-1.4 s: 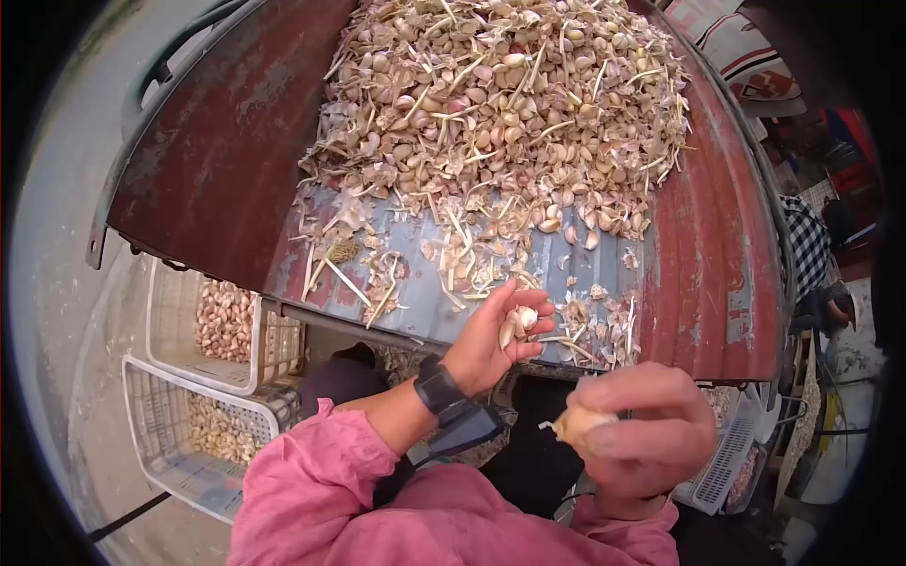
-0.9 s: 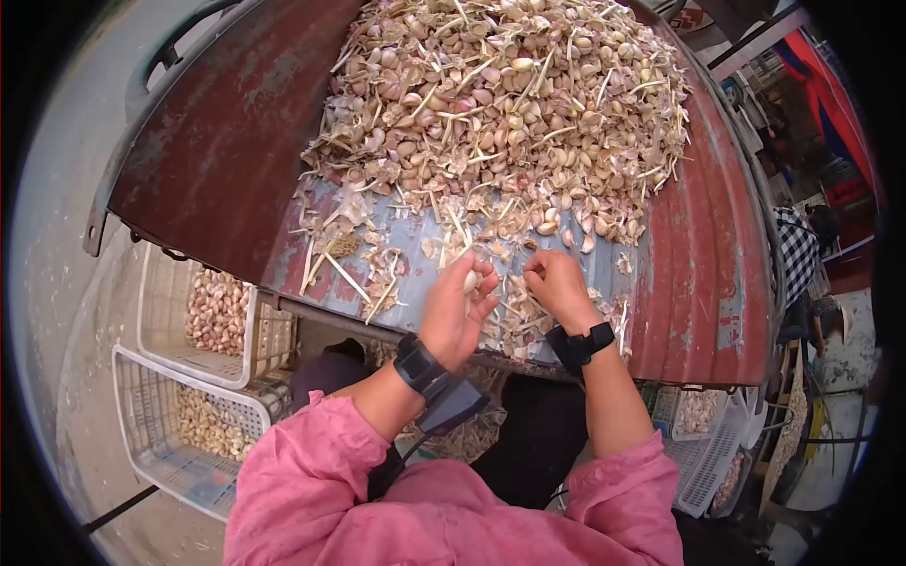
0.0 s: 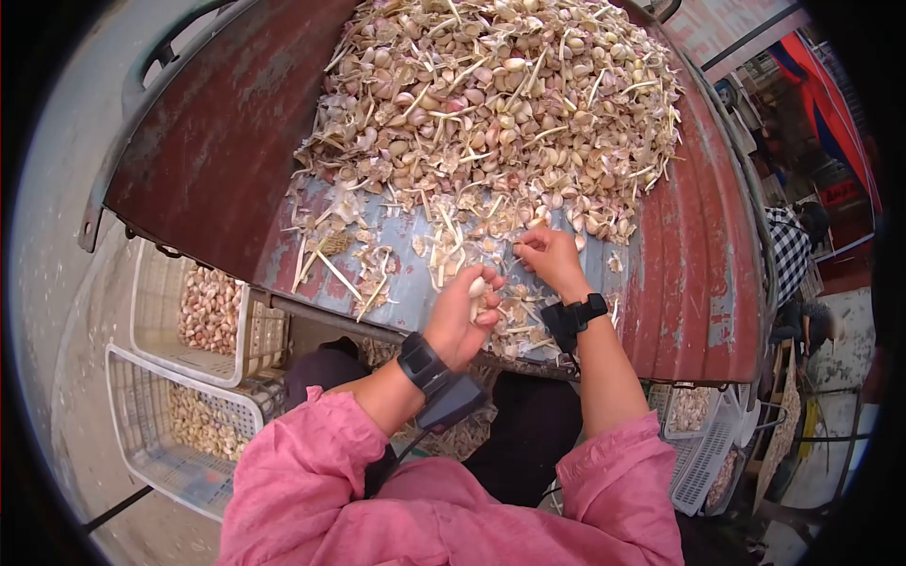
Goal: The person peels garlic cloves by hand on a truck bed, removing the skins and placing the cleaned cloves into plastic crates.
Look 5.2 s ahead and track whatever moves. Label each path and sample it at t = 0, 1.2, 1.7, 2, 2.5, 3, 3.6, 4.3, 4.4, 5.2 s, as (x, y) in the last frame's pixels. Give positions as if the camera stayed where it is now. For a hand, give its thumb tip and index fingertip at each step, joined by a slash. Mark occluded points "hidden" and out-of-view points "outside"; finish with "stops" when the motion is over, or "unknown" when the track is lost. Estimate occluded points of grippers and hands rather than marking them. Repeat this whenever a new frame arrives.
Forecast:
handful of garlic cloves: (477, 293) (483, 299) (495, 289) (496, 291) (515, 306) (512, 308) (509, 291) stops
small garlic clove: hidden hidden (595, 236) (572, 253) hidden hidden hidden hidden hidden hidden
pinkish garlic clove: (558, 236) (558, 236) (558, 236) (558, 236) (558, 236) (558, 236) (557, 234) (634, 448) (603, 407) hidden
left hand: (479, 267)/(489, 274) (495, 271)/(503, 270) (497, 265)/(503, 263) (500, 267)/(508, 264) (523, 285)/(534, 284) (519, 286)/(531, 287) (504, 270)/(514, 269) (509, 277)/(515, 270) (508, 272)/(514, 266) (501, 272)/(515, 269)
right hand: (519, 247)/(523, 241) (644, 430)/(639, 429) (593, 238)/(596, 232) (566, 258)/(570, 249) outside/(635, 561) outside (572, 231)/(570, 217) (653, 458)/(671, 433) (592, 415)/(634, 402) outside

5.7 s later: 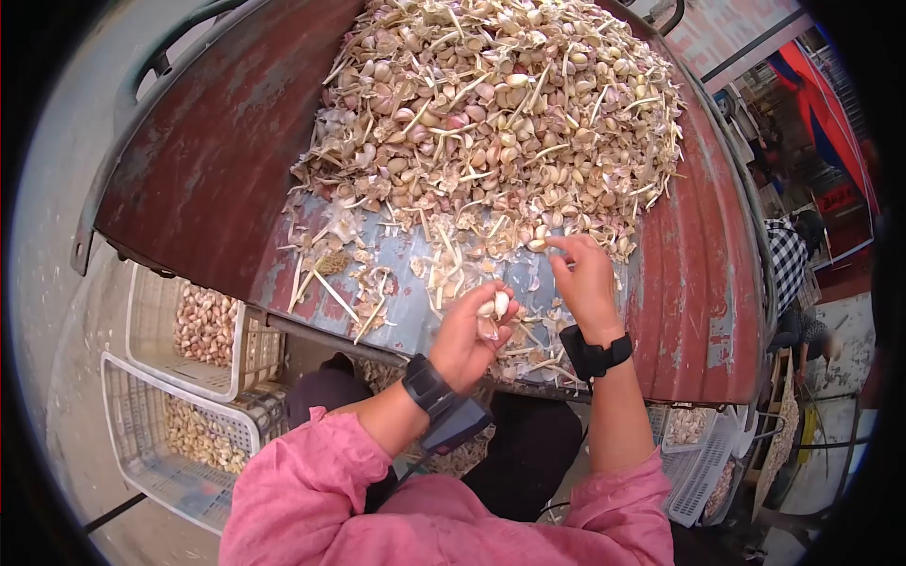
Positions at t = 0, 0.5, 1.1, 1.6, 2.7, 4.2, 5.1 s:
handful of garlic cloves: (493, 313) (500, 323) (489, 311) (516, 344) (212, 371) hidden hidden
cream garlic clove: (538, 245) (531, 303) hidden hidden hidden hidden hidden
garlic piece with stem: hidden hidden (537, 278) (534, 302) hidden hidden hidden
left hand: (488, 286)/(498, 287) (491, 295)/(508, 298) (485, 287)/(497, 287) (530, 313)/(535, 310) (192, 347)/(207, 343) (429, 251)/(442, 251) (415, 226)/(427, 226)
right hand: (556, 259)/(553, 242) (533, 317)/(534, 295) (532, 281)/(534, 270) (542, 321)/(547, 305) (506, 464)/(507, 437) (517, 266)/(520, 236) (529, 328)/(522, 312)

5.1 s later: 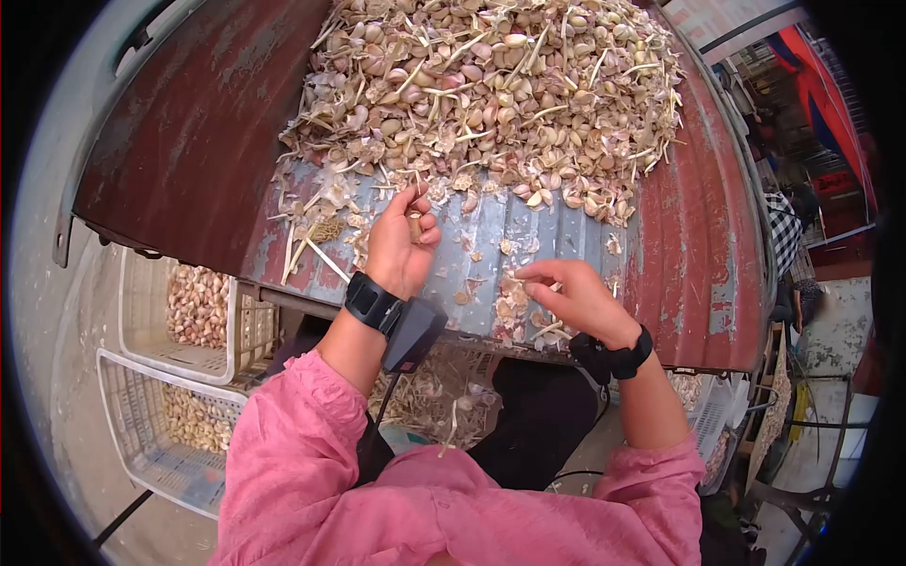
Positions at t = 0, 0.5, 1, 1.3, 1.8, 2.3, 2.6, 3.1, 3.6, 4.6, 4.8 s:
handful of garlic cloves: (415, 226) (462, 243) (469, 261) (467, 257) (489, 267) (483, 263) (487, 264) (481, 258) (459, 253) (506, 264) (510, 272)
pale garlic clove: hidden (497, 219) (497, 219) (502, 218) (528, 249) (540, 348) hidden hidden hidden hidden hidden
left hand: (412, 187)/(424, 187) (461, 206)/(473, 208) (464, 228)/(478, 234) (461, 224)/(476, 228) (492, 235)/(508, 239) (484, 231)/(499, 234) (489, 234)/(505, 238) (481, 227)/(496, 232) (454, 221)/(472, 222) (531, 252)/(534, 242) (534, 256)/(534, 245)
right hand: (533, 291)/(525, 274) (545, 232)/(543, 218) (531, 226)/(530, 210) (508, 227)/(507, 216) (549, 246)/(530, 242) (548, 367)/(547, 340) outside outside (463, 212)/(453, 184) (542, 253)/(535, 249) (552, 250)/(539, 248)

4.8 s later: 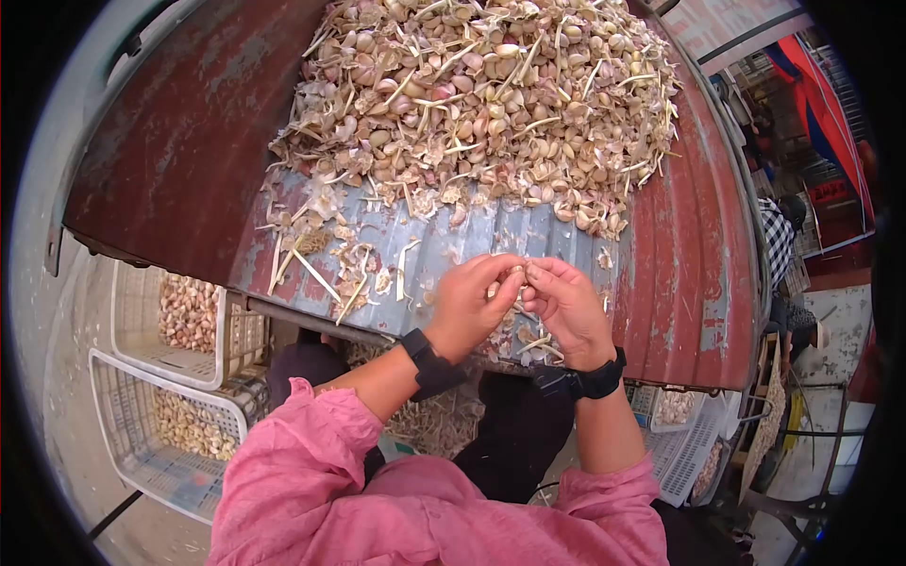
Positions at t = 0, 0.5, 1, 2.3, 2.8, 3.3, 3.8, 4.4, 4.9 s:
handful of garlic cloves: (494, 289) (473, 272) (476, 280) (500, 281) (514, 276) (531, 460) (508, 513) (534, 315) (496, 286)
garlic clove with loose skin: hidden hidden hidden hidden hidden hidden hidden (548, 252) (522, 286)
left hand: (518, 273)/(519, 262) (497, 256)/(499, 252) (481, 249)/(495, 246) (498, 254)/(510, 257) (513, 263)/(524, 268) (552, 516)/(589, 502) outside (535, 299)/(550, 302) (527, 288)/(525, 275)
right hand: (537, 267)/(525, 264) (512, 251)/(516, 277) (541, 245)/(541, 236) (512, 266)/(514, 256) (547, 250)/(542, 260) (522, 192)/(517, 171) (554, 248)/(553, 240) (557, 256)/(548, 240) (535, 290)/(524, 282)

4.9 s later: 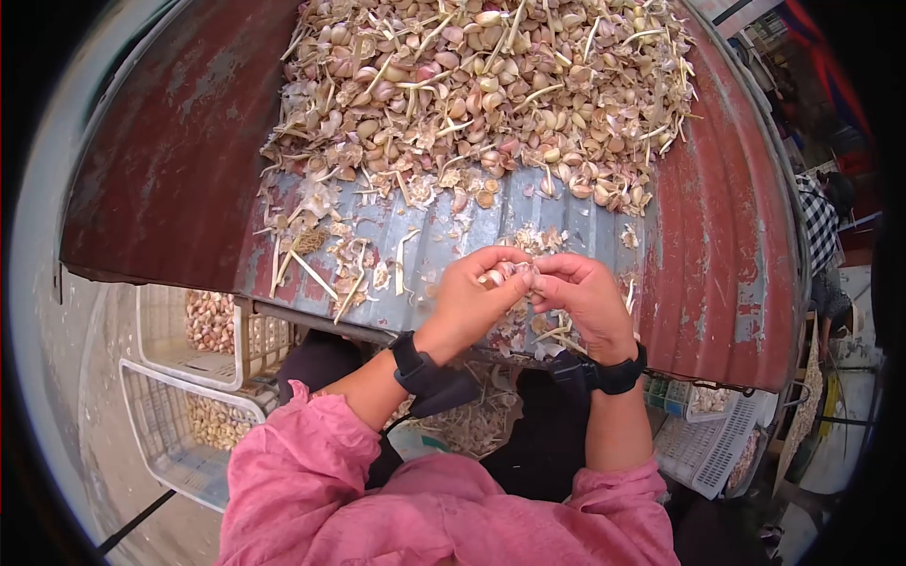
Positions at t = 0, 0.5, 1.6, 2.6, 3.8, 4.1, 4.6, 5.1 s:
handful of garlic cloves: (495, 276) (497, 261) hidden hidden (475, 308) (461, 271) (463, 288) (479, 296)
garlic clove with loose skin: (525, 275) (551, 256) (574, 302) (490, 532) (488, 305) hidden hidden hidden
round garlic clove: hidden hidden hidden hidden hidden (501, 247) (499, 281) (566, 271)
left hand: (530, 276)/(529, 262) (497, 243)/(502, 254) outside (183, 469)/(178, 457) (467, 262)/(500, 272) (454, 250)/(467, 248) (500, 289)/(499, 284) (504, 301)/(510, 287)
right hand: (539, 278)/(529, 269) (561, 254)/(554, 243) (584, 298)/(576, 281) (496, 533)/(497, 520) (500, 321)/(498, 295) (508, 256)/(508, 237) (508, 298)/(505, 273) (569, 267)/(554, 245)

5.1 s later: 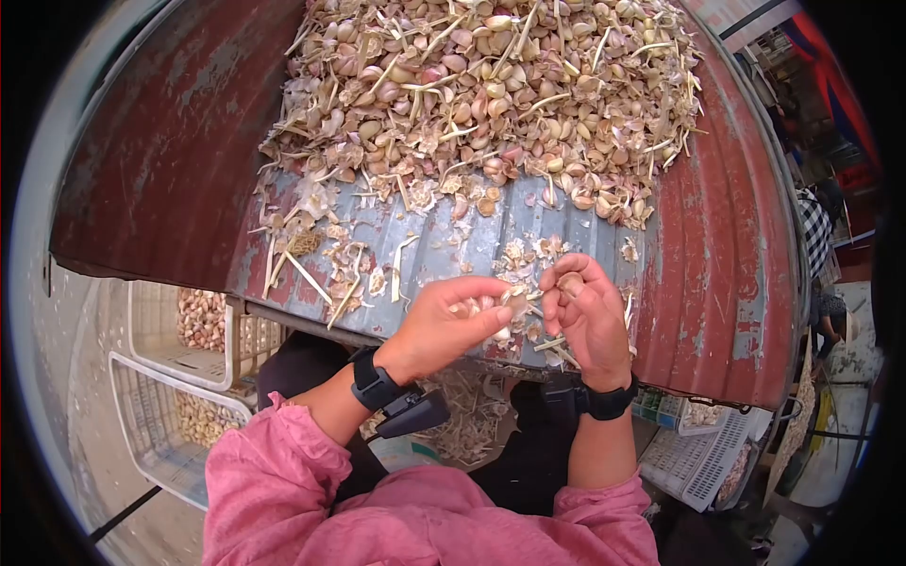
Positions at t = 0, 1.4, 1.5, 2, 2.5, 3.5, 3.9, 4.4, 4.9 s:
handful of garlic cloves: (478, 307) (221, 372) (176, 338) hidden hidden hidden hidden hidden hidden
white garlic clove: hidden hidden hidden hidden (560, 238) (545, 295) (536, 275) (201, 423) hidden
left hand: (505, 313)/(510, 299) (201, 350)/(216, 343) (149, 330)/(171, 313) (258, 277)/(287, 273) (510, 252)/(515, 246) (543, 297)/(542, 264) (516, 270)/(536, 256) (487, 249)/(502, 244) (451, 228)/(472, 235)
right hand: (572, 280)/(557, 257) (606, 319)/(581, 304) (598, 326)/(578, 312) (642, 207)/(638, 198) (567, 255)/(572, 227) (548, 322)/(541, 282) (527, 286)/(540, 260) (267, 451)/(238, 375) (516, 211)/(513, 203)

